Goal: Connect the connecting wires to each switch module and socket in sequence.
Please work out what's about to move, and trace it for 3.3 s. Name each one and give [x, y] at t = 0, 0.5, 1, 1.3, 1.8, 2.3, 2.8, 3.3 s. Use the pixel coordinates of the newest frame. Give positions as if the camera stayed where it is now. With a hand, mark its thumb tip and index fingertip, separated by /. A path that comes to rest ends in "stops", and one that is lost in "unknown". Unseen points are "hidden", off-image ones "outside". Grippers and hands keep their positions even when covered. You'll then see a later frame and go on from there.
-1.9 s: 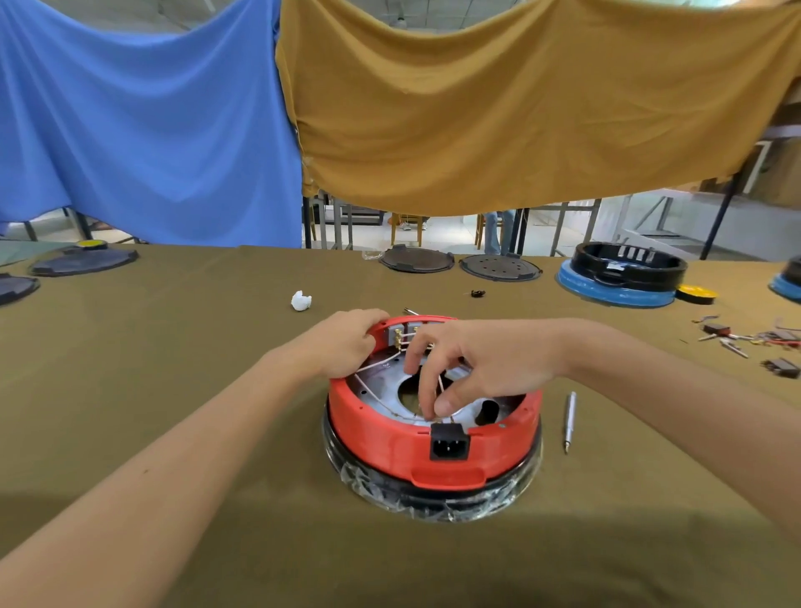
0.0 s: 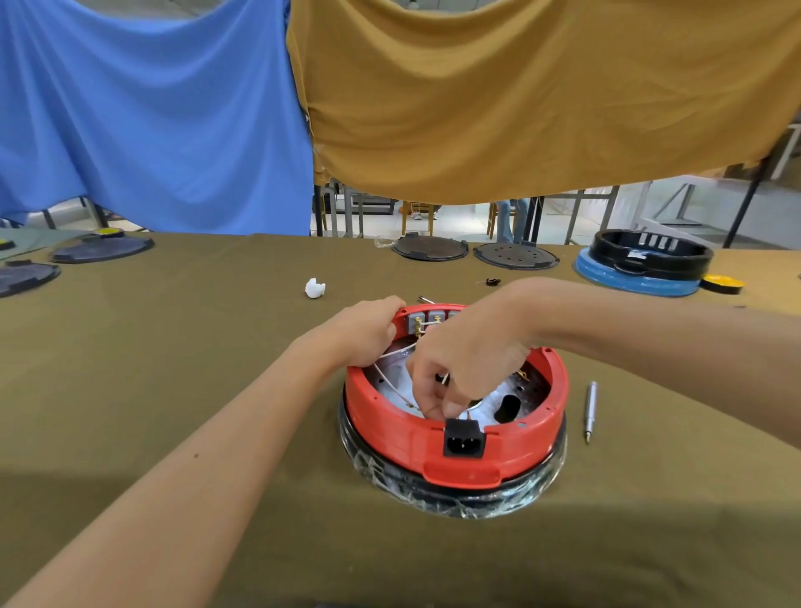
red round cooker base with wiring: [453, 409] [454, 406] [453, 407] [453, 405] [430, 386] [439, 383] [437, 373] [445, 338]
left hand: [383, 319]/[400, 308] [383, 321]/[401, 306] [383, 321]/[402, 307] [385, 322]/[403, 306] [341, 328]/[352, 331] [358, 334]/[331, 315] [359, 325]/[347, 304] [407, 357]/[386, 296]

